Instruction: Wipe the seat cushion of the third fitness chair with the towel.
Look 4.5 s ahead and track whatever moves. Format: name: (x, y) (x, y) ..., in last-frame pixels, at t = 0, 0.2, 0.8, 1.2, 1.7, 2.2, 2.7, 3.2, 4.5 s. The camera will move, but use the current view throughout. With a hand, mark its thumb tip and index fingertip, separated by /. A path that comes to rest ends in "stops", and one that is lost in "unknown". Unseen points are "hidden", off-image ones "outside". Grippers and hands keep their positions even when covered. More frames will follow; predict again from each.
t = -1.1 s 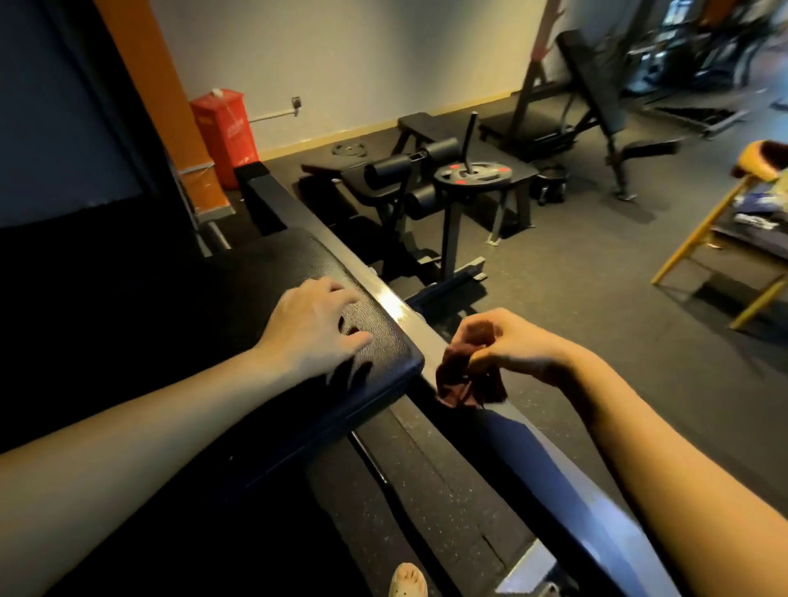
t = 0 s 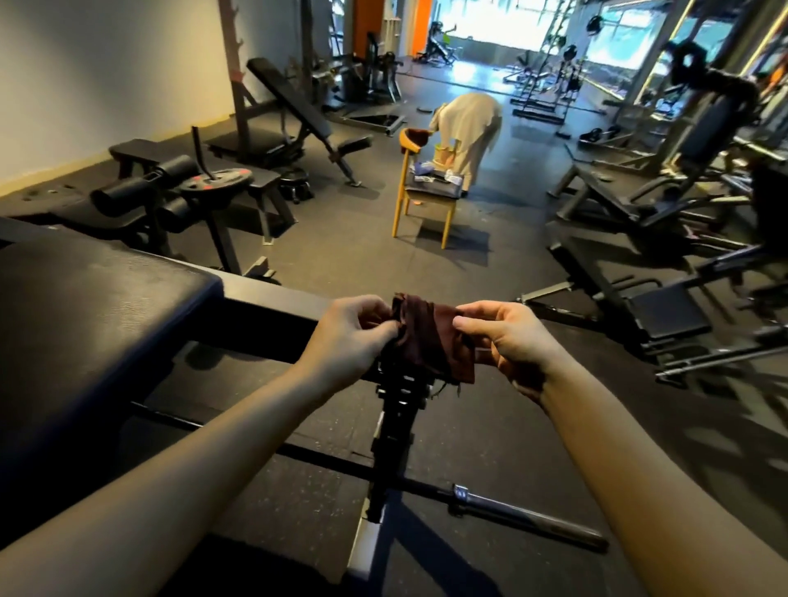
dark reddish-brown towel: (431, 340) (520, 350) outside outside (742, 269) (663, 210) (585, 163) (501, 130) (412, 152)
left hand: (395, 326)/(397, 334) (483, 332)/(486, 338) outside outside (741, 238)/(738, 237) (656, 184)/(656, 187) (584, 143)/(575, 153) (483, 125)/(483, 128) (398, 150)/(400, 147)
right hand: (451, 326)/(448, 317) (549, 327)/(544, 328) outside outside (746, 249)/(738, 247) (660, 196)/(659, 195) (588, 149)/(584, 149) (508, 121)/(507, 117) (415, 148)/(415, 146)

